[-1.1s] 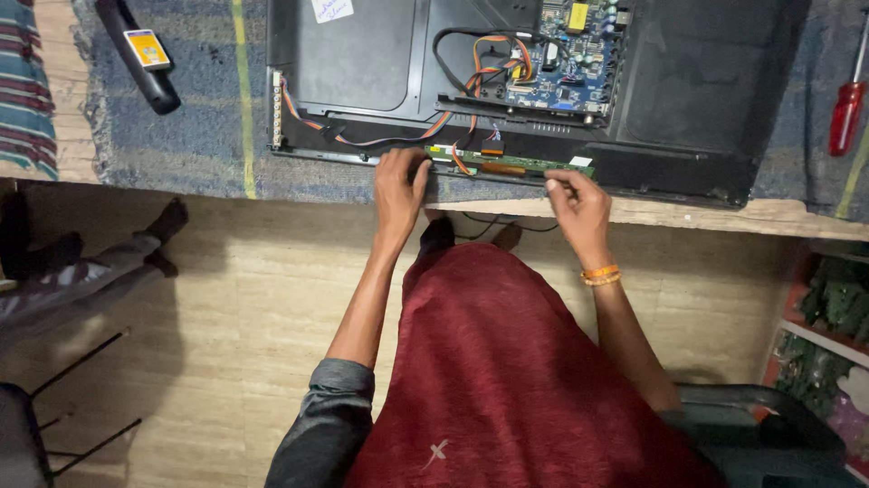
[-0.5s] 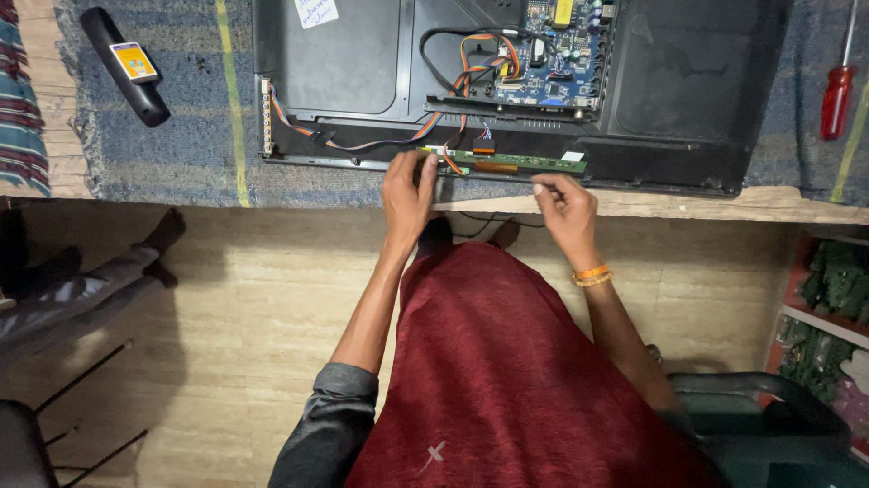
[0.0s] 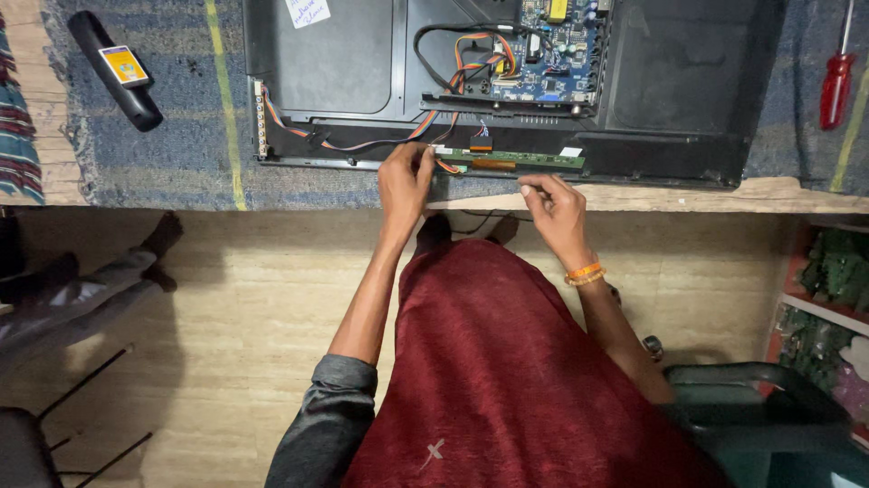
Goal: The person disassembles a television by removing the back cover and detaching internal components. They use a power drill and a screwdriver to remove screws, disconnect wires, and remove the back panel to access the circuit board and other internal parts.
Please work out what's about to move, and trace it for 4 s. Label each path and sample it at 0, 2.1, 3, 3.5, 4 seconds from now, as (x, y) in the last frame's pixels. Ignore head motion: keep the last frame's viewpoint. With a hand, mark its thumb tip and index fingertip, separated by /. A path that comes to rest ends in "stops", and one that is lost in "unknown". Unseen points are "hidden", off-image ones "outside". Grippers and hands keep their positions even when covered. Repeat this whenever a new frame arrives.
blue and black cordless drill: hidden hidden (622, 234) (582, 237) (547, 193)
left hand: (431, 149)/(428, 151) (515, 224)/(509, 221) (516, 173)/(546, 179) (481, 176)/(493, 174) (483, 177)/(496, 177)

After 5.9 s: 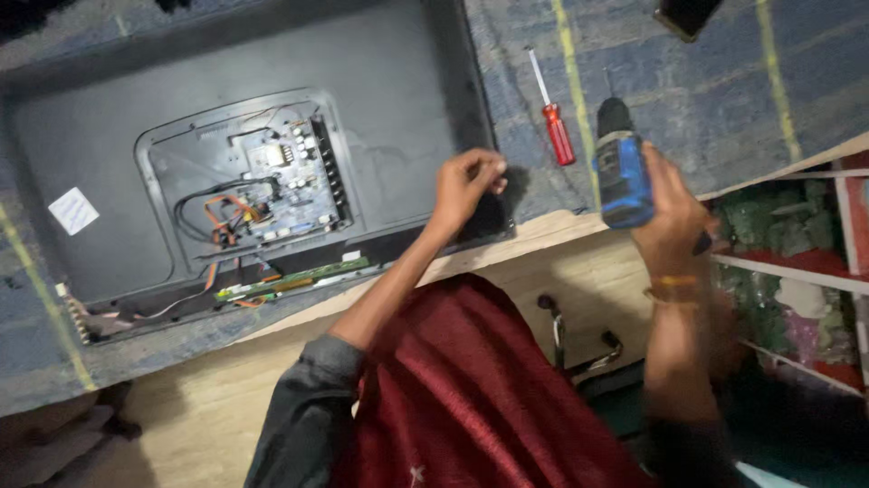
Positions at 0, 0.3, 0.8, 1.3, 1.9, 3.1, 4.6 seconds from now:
blue and black cordless drill: (623, 174) (603, 187) (604, 173) (586, 171) stops
left hand: (499, 165)/(500, 164) (550, 67)/(554, 60) (429, 182)/(428, 175) (259, 330)/(265, 327) outside (131, 280)/(100, 275) (220, 325)/(197, 306)
right hand: (619, 195)/(644, 148) (636, 194)/(616, 152) (622, 188)/(603, 143) (276, 315)/(266, 300) (245, 300)/(248, 294) (435, 200)/(436, 195) (354, 272)/(350, 253)

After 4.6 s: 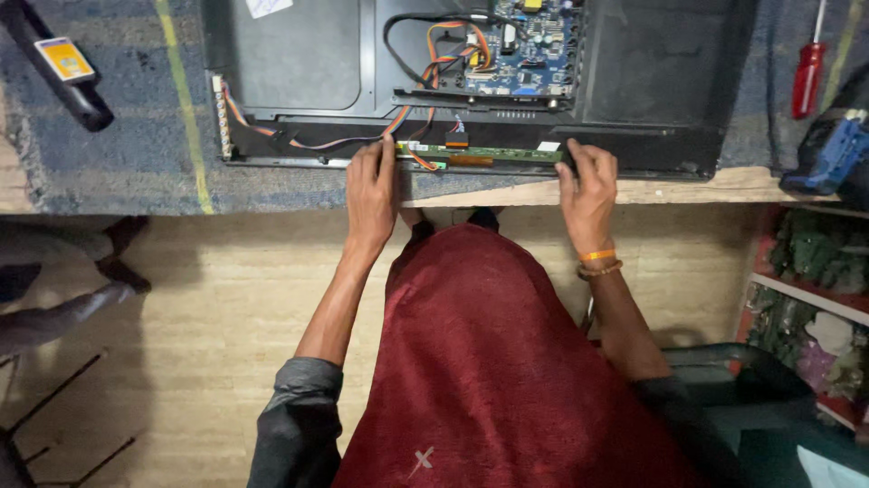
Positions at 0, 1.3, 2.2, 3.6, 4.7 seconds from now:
red-handled screwdriver: (811, 60) (811, 60) (811, 60) (834, 87) (839, 114)
left hand: (396, 168)/(388, 136) (394, 152)/(385, 143) (225, 122)/(216, 122) (249, 88)/(231, 80) outside
right hand: (560, 164)/(571, 140) (577, 153)/(587, 145) (751, 178)/(756, 162) (818, 139)/(831, 127) (868, 129)/outside

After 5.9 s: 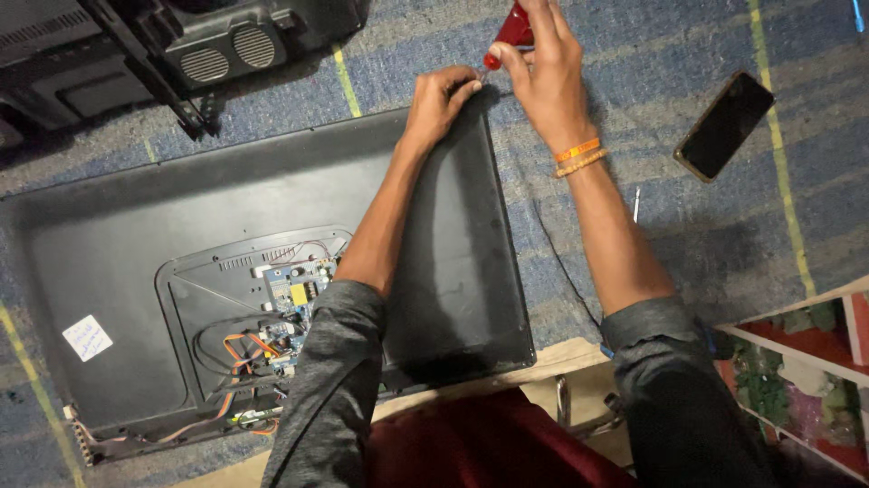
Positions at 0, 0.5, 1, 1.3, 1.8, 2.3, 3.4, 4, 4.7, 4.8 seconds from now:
red-handled screwdriver: (509, 35) (502, 38) (486, 49) (485, 50) (499, 41) (483, 41) (729, 163) (681, 199) (410, 148) (382, 146)
left hand: (478, 84)/(474, 80) (474, 85)/(473, 76) (468, 84)/(472, 62) (479, 84)/(473, 71) (491, 79)/(476, 67) (488, 86)/(466, 59) (572, 186)/(567, 183) (459, 41)/(462, 26) outside outside
right hand: (493, 43)/outside (482, 46)/(512, 0) (486, 48)/(481, 35) (461, 58)/(480, 27) (472, 49)/(489, 20) (481, 59)/(486, 24) (741, 190)/(800, 161) (699, 216)/(765, 189) (377, 174)/(402, 123) (351, 172)/(373, 121)

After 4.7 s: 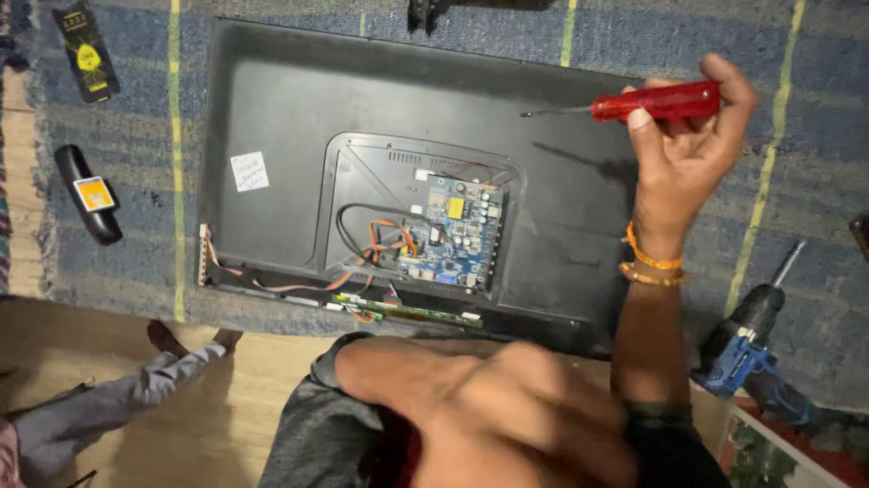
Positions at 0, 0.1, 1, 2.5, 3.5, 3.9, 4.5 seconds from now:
red-handled screwdriver: (631, 106) (600, 91) (357, 8) outside outside outside (152, 8)
left hand: outside outside (321, 42)/(314, 43) (349, 48)/(344, 14) (334, 43)/(336, 50) (225, 85)/(230, 77) (181, 66)/(192, 62)
right hand: (633, 107)/(704, 64) (609, 95)/(677, 51) (359, 14)/outside outside outside outside outside

